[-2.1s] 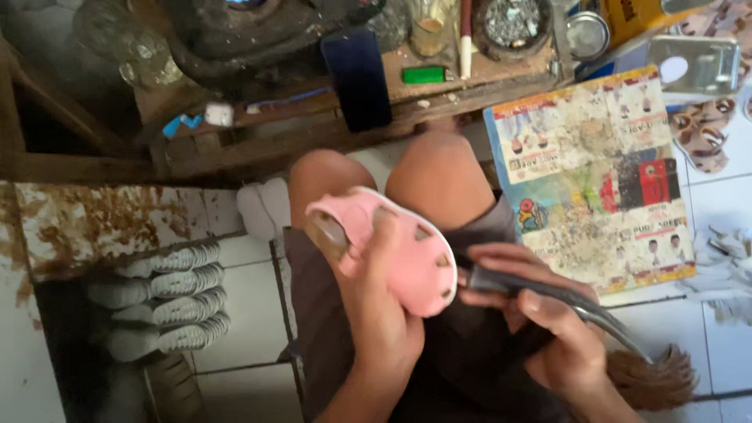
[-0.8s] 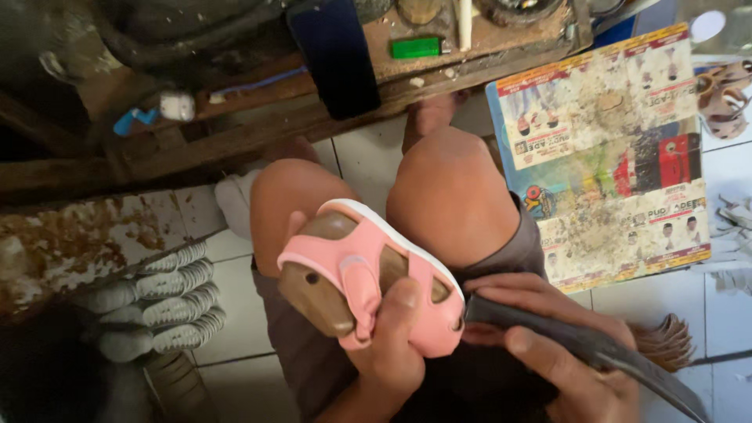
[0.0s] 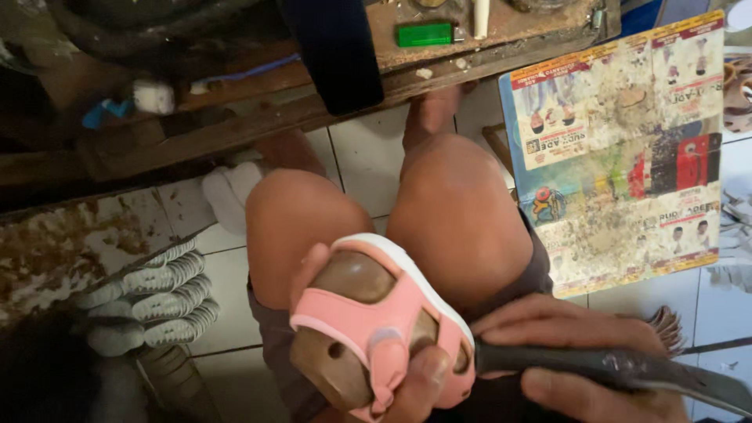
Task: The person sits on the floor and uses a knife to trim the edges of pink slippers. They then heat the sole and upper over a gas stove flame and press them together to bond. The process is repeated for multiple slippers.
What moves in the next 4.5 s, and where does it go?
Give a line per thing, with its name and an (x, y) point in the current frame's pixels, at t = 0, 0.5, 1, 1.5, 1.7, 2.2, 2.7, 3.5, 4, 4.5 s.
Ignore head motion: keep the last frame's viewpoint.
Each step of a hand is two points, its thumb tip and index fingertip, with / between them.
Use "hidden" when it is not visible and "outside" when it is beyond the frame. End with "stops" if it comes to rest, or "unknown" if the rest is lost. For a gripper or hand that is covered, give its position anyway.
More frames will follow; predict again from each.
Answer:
pink sandal with white sole on a last: (382, 327) (397, 337) (393, 342) (396, 350) (396, 351) (398, 348) (426, 371) (533, 356) outside outside
black metal shoemaking pliers: (593, 367) (601, 338) (588, 368) (576, 347) (572, 354) (584, 341) (643, 253) (587, 225) stops
left hand: (406, 324)/(323, 241) (421, 339)/(368, 246) (380, 357)/(378, 268) (407, 361)/(402, 266) (409, 360)/(413, 277) (413, 368)/(411, 285) outside/(447, 278) outside/(534, 258) outside/(553, 399) outside
right hand: (542, 385)/(504, 349) (556, 384)/(508, 351) (525, 382)/(503, 346) (505, 366)/(480, 324) (522, 377)/(486, 331) (524, 359)/(496, 318) (583, 232)/(546, 235) (513, 408)/(573, 354) outside/(491, 311) outside/(490, 368)

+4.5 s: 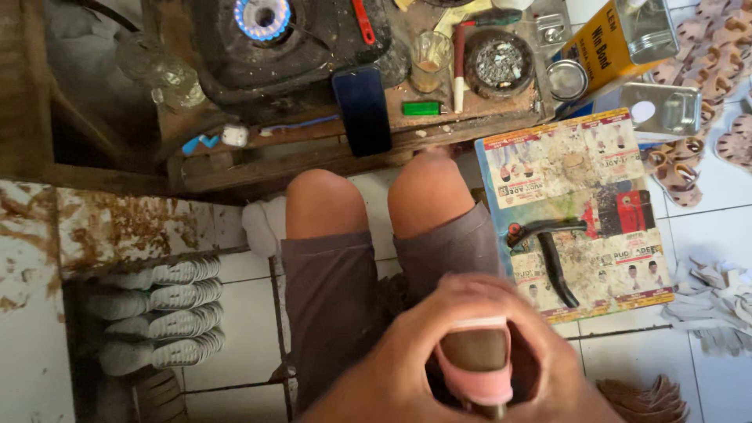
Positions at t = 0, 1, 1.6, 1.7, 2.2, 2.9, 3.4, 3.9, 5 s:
pink sandal with white sole on a last: (476, 364) (474, 242) (490, 373) (465, 362) (402, 306) (422, 309) (451, 313) (448, 305) (453, 318)
left hand: (493, 420)/(486, 301) (480, 244)/(489, 212) outside/(539, 338) (449, 379)/(516, 281) (383, 333)/(388, 239) (431, 323)/(383, 264) (474, 336)/(410, 275) (462, 322)/(405, 246) (383, 304)/(414, 249)
right hand: (456, 398)/(462, 303) (477, 252)/(477, 194) (546, 366)/(504, 305) (490, 342)/(463, 283) (464, 321)/(427, 274) (455, 371)/(445, 273) (464, 364)/(457, 288) (461, 367)/(453, 290) (451, 387)/(437, 303)

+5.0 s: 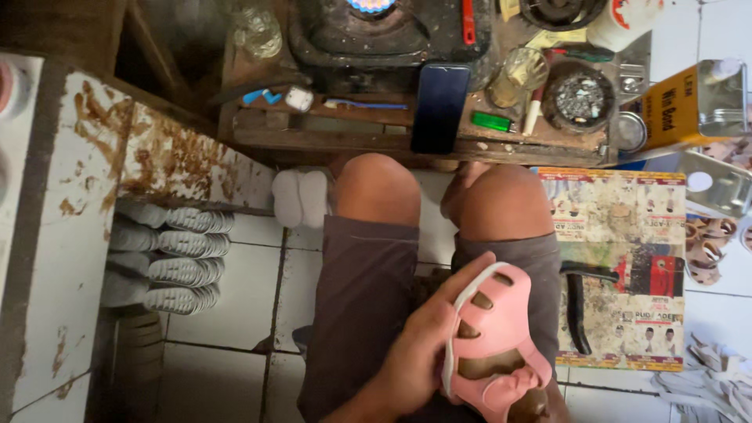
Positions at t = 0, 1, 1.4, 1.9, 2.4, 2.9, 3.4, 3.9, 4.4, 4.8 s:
pink sandal with white sole on a last: (496, 341) (554, 368) (628, 299) (658, 304) (663, 301) (613, 227) (588, 271) (432, 317) outside outside
left hand: (451, 311)/(478, 263) (543, 370)/(537, 299) (590, 343)/(571, 250) (528, 321)/(538, 295) (536, 311)/(544, 288) (631, 198)/(633, 198) (625, 295)/(619, 244) (411, 370)/(440, 260) outside outside
right hand: (473, 408)/(470, 321) outside/(597, 347) (679, 340)/(645, 314) (678, 325)/(698, 329) (660, 308)/(663, 302) (618, 272)/(583, 264) (598, 267)/(604, 221) (476, 252)/(432, 228) outside outside/(81, 395)

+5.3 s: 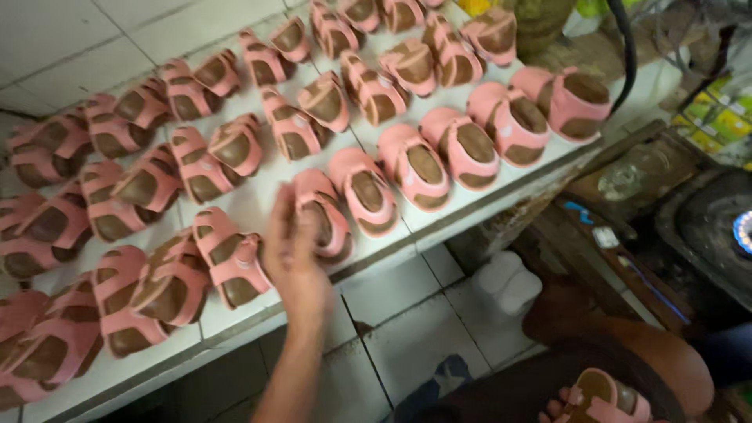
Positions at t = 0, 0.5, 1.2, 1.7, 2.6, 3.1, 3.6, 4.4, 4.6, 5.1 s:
pink sandal upper on a last: (605, 402) outside outside outside outside outside outside outside outside outside
white rubber sole: hidden hidden (506, 291) outside (748, 225) outside outside outside outside outside
left hand: (305, 219)/(285, 193) (564, 307)/(567, 297) (519, 280)/(517, 283) (743, 240)/outside (751, 229)/(746, 205) outside outside (751, 333)/outside outside outside
right hand: (641, 388)/(598, 357) outside outside outside outside outside outside outside outside outside

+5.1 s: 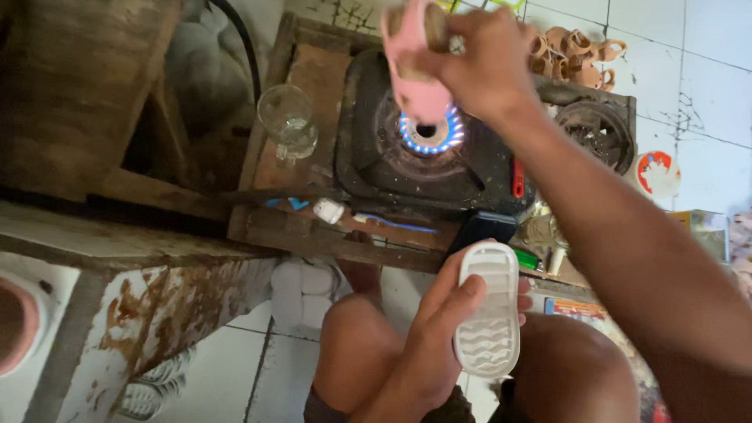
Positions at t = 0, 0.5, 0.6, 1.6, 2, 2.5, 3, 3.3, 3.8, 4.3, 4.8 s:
pink sandal upper on a last: (417, 61) (468, 142) (511, 209) outside outside outside outside outside outside outside outside
white rubber sole: (488, 309) (461, 292) (453, 304) outside outside outside outside outside outside outside outside
left hand: (476, 278)/(499, 251) (438, 264)/(450, 228) (422, 271)/(443, 237) outside/(481, 413) outside/(457, 393) outside outside outside outside outside outside
right hand: (403, 63)/(433, 47) (463, 133)/(492, 138) (533, 169)/(499, 158) outside outside outside outside outside outside outside outside

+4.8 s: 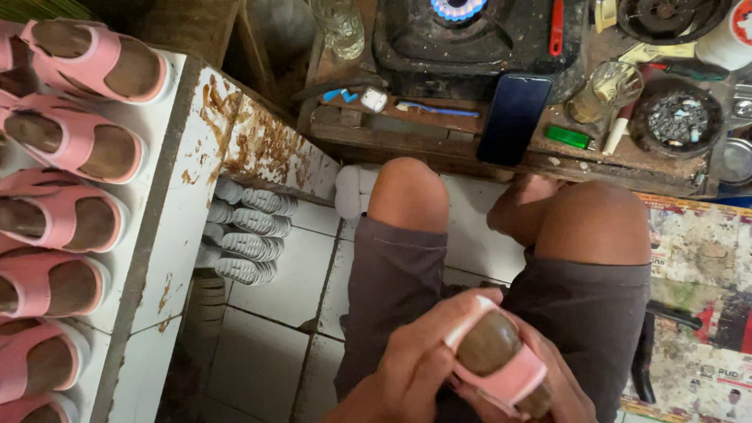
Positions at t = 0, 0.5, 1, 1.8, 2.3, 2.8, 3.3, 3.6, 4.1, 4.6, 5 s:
pink sandal upper on a last: (499, 358) (545, 412) outside outside outside (511, 314) (570, 206) (578, 206) (528, 312) (499, 365) (503, 377)
white rubber sole: (468, 322) (532, 350) (513, 415) (502, 397) (502, 409) (537, 313) (564, 234) (570, 230) (551, 294) (533, 349) (535, 352)
left hand: (444, 341)/(476, 294) (479, 387)/(513, 342) (493, 404)/(535, 402) (464, 396)/(489, 404) outside/(497, 413) (517, 326)/(500, 246) (579, 250)/(587, 177) (601, 241)/(600, 186) (575, 404)/(558, 307) (493, 365)/(503, 296) (513, 399)/(513, 319)
right hand: (460, 367)/(492, 294) outside/(537, 422) outside/(557, 422) outside/(538, 411) outside/(556, 396) (485, 386)/(513, 323) (591, 255)/(620, 214) (594, 254)/(611, 215) (503, 400)/(509, 338) (551, 385)/(565, 324) (552, 378)/(558, 338)

